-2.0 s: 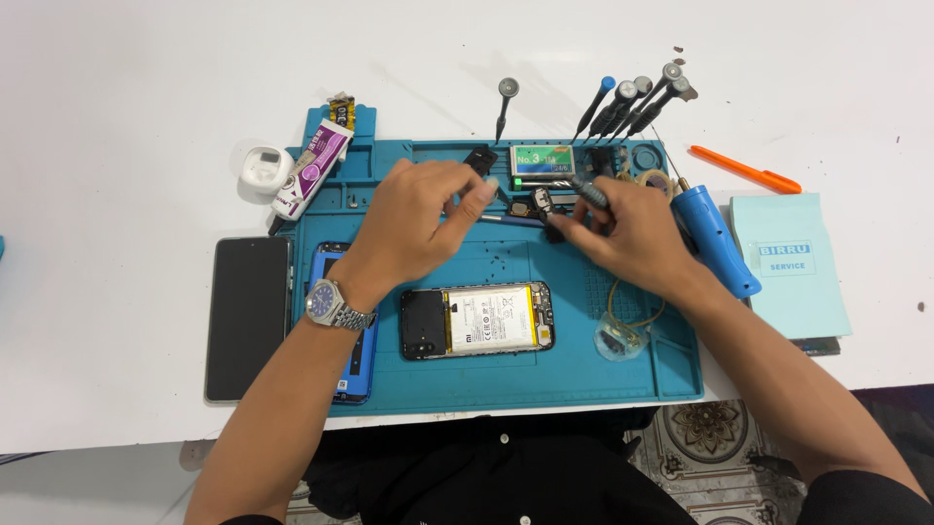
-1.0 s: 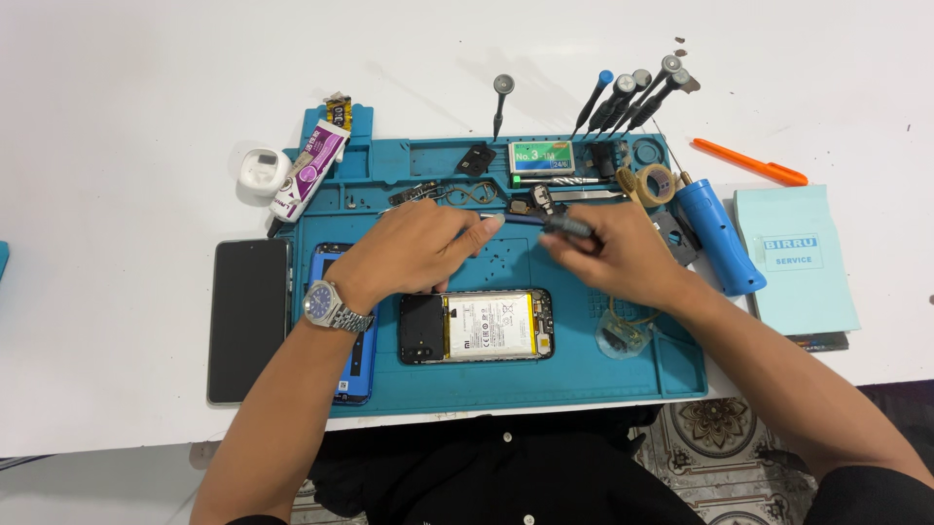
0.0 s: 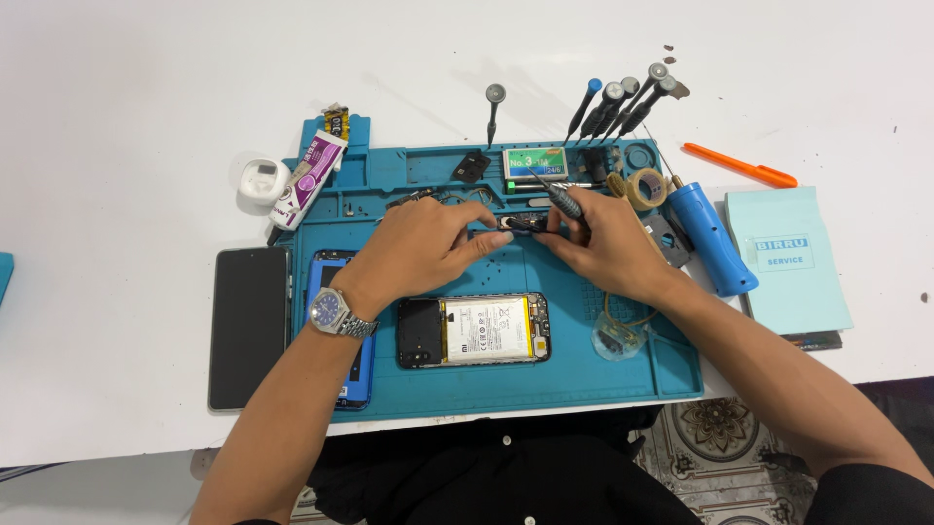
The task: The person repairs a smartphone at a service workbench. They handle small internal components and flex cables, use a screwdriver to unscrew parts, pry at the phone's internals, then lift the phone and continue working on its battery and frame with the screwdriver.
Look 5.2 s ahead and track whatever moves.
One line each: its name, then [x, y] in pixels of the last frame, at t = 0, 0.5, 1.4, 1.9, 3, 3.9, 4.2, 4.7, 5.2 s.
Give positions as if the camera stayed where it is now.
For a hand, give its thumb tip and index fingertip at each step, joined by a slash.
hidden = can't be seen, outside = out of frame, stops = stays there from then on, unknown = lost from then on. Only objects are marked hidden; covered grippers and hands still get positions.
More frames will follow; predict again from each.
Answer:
grey precision screwdriver: [563, 200] [584, 204] [546, 257] [549, 255] [527, 294] [537, 280] [568, 223] [554, 261] [540, 277]
black and silver speaker module: [524, 223] [522, 262] [536, 331] [538, 329] [539, 327] [541, 319] [548, 307] [546, 316] [539, 335]
left hand: [506, 242]/[489, 234] [514, 274]/[501, 271] [508, 250]/[495, 248] [509, 252]/[491, 251] [508, 257]/[493, 254] [506, 251]/[494, 247] [498, 233]/[488, 234] [502, 235]/[492, 232] [502, 240]/[492, 234]
right hand: [543, 244]/[562, 235] [549, 256]/[587, 236] [534, 319]/[561, 286] [536, 316]/[566, 282] [536, 371]/[526, 293] [538, 318]/[553, 280] [548, 263]/[583, 249] [546, 308]/[557, 281] [535, 325]/[546, 299]

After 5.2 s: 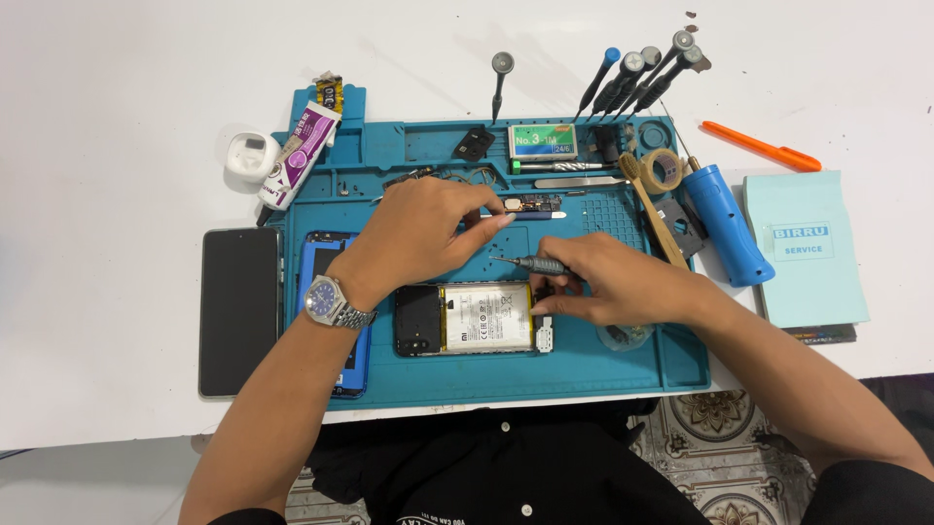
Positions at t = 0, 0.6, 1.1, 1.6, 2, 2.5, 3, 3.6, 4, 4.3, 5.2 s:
grey precision screwdriver: [546, 265] [637, 151] [596, 166] [565, 195] [567, 194] [595, 176] [604, 170] [610, 165] [597, 196] [551, 256] [544, 260]
black and silver speaker module: [544, 327] [607, 239] [604, 259] stops
black phone bottom cover plate: [531, 204] [531, 204] [531, 204] [537, 211] [534, 205] [536, 196] [523, 224] [527, 226] [534, 271] [546, 320] [544, 310]
left hand: [507, 225]/[496, 218] [505, 221]/[498, 218] [491, 205]/[492, 203] [501, 231]/[503, 218] [501, 236]/[498, 211] [501, 228]/[500, 194] [519, 240]/[506, 220] [518, 239]/[525, 229] [508, 300]/[499, 252] [510, 285]/[498, 230] [518, 255]/[502, 228]
right hand: [539, 315]/[552, 289] [594, 177]/[625, 186] [584, 202]/[606, 186] [558, 228]/[569, 199] [560, 226]/[566, 192] [566, 212]/[581, 199] [563, 225]/[604, 212] [565, 221]/[607, 209] [554, 259]/[600, 233] [548, 320]/[562, 286] [545, 323]/[548, 279]

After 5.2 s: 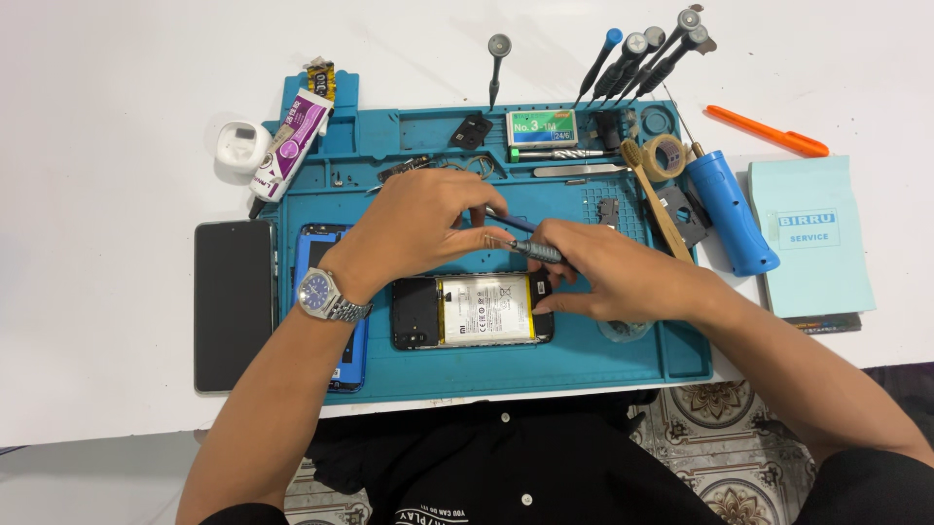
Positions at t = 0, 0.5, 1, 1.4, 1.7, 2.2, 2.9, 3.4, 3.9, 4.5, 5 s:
grey precision screwdriver: [541, 252] [538, 257] [606, 188] [581, 215] [570, 249] [582, 262] [570, 304] [565, 315] [565, 290] [569, 294] [569, 263]
left hand: [514, 248]/[499, 220] [515, 236]/[495, 219] [523, 277]/[518, 241] [537, 319]/[525, 265] [535, 314]/[518, 261] [503, 237]/[493, 231] stops
right hand: [542, 316]/[546, 272] [539, 317]/[539, 276] [575, 207]/[609, 216] [554, 232]/[554, 235] [541, 270]/[546, 264] [553, 286]/[551, 285] [545, 327]/[549, 323] [545, 336]/[547, 329] [544, 313]/[542, 306] [541, 311]/[550, 305] [542, 282]/[550, 277]

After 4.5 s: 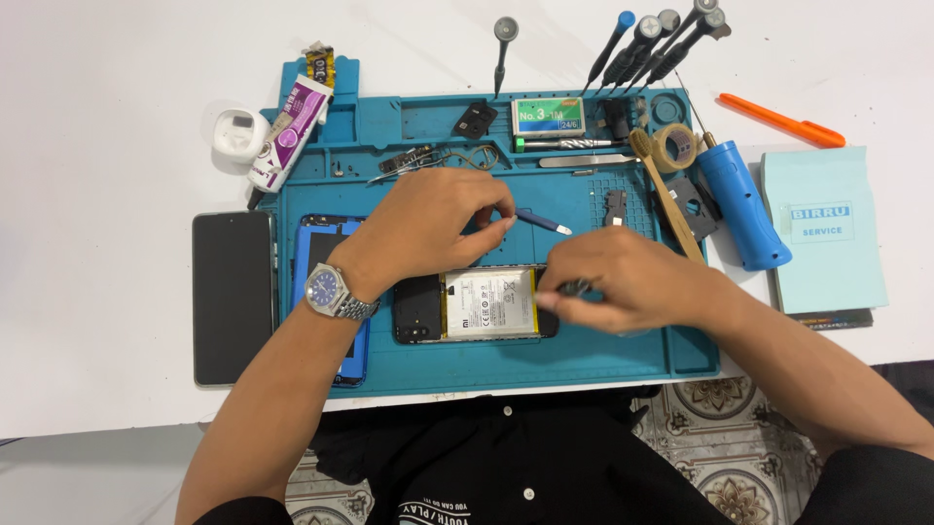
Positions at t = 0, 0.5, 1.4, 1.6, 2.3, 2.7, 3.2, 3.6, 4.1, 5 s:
grey precision screwdriver: [574, 287] [575, 255] [565, 193] [563, 190] [564, 202] [556, 227] stops
blue pry tool: [525, 216] [525, 216] [510, 210] [513, 211] [525, 176] stops
left hand: [507, 226]/[500, 220] [509, 226]/[499, 219] [482, 209]/[480, 184] [480, 210]/[466, 198] [470, 153]/[468, 147] [485, 166]/[476, 168] [474, 200]/[487, 190] [496, 227]/[493, 204] [497, 222]/[482, 210] [495, 225]/[483, 212]
right hand: [545, 304]/[554, 298] [546, 275]/[555, 270] [555, 222]/[596, 221] [559, 218]/[593, 219] [560, 220]/[551, 193] [552, 243]/[543, 224] stops

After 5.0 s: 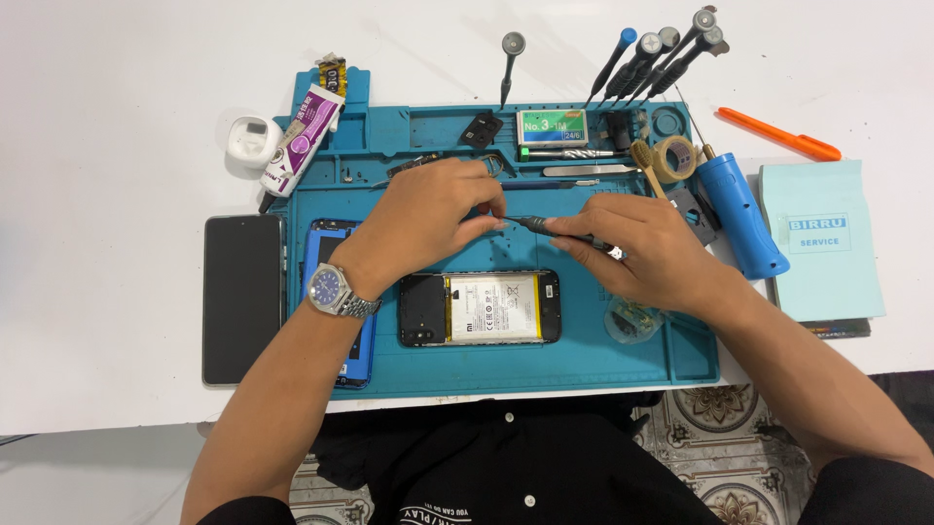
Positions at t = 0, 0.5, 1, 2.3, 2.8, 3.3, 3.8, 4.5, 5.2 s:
grey precision screwdriver: [559, 230] [559, 232] [556, 236] [568, 236] [567, 253] [565, 251] [560, 239] [568, 226] [564, 220]
left hand: [500, 231]/[488, 218] [501, 232]/[487, 219] [503, 235]/[491, 223] [540, 250]/[523, 228] [533, 241]/[515, 228] [531, 240]/[512, 226] [528, 273]/[518, 253] [513, 249]/[498, 231] [511, 244]/[488, 221]
right hand: [560, 250]/[552, 228] [558, 251]/[550, 230] [554, 254]/[546, 232] [576, 230]/[591, 203] [562, 245]/[571, 226] [558, 245]/[563, 226] [564, 244]/[583, 216] [576, 234]/[603, 213] [577, 230]/[610, 214]

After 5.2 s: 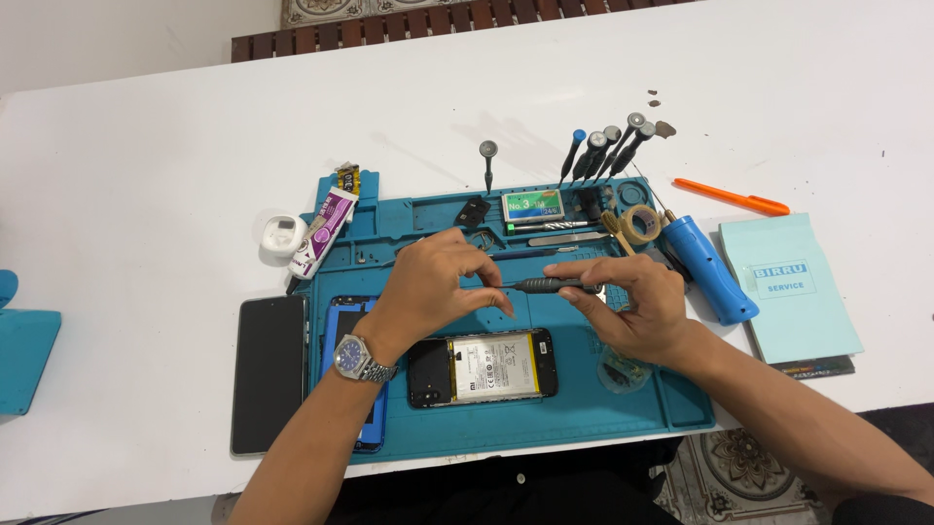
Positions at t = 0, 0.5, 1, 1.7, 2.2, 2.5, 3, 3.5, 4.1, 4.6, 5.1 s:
grey precision screwdriver: [552, 284] [546, 283] [546, 284] [541, 295] [537, 309] [544, 307] [572, 297] [566, 302] [566, 311] [568, 318] [566, 319]
left hand: [510, 309]/[488, 290] [511, 307]/[487, 290] [515, 311]/[484, 291] [516, 314]/[488, 295] [521, 333]/[501, 309] [523, 334]/[507, 314] [521, 301]/[522, 285] [524, 303]/[522, 283] [526, 302]/[520, 285] [528, 301]/[518, 288] [517, 291]/[514, 283]
right hand: [565, 293]/[591, 277] [559, 293]/[583, 272] [564, 293]/[584, 274] [552, 311]/[570, 291] [545, 325]/[536, 292] [544, 326]/[536, 291] [551, 310]/[554, 280] [551, 315]/[550, 289] [556, 325]/[554, 305] [551, 330]/[548, 305] [559, 339]/[542, 306]

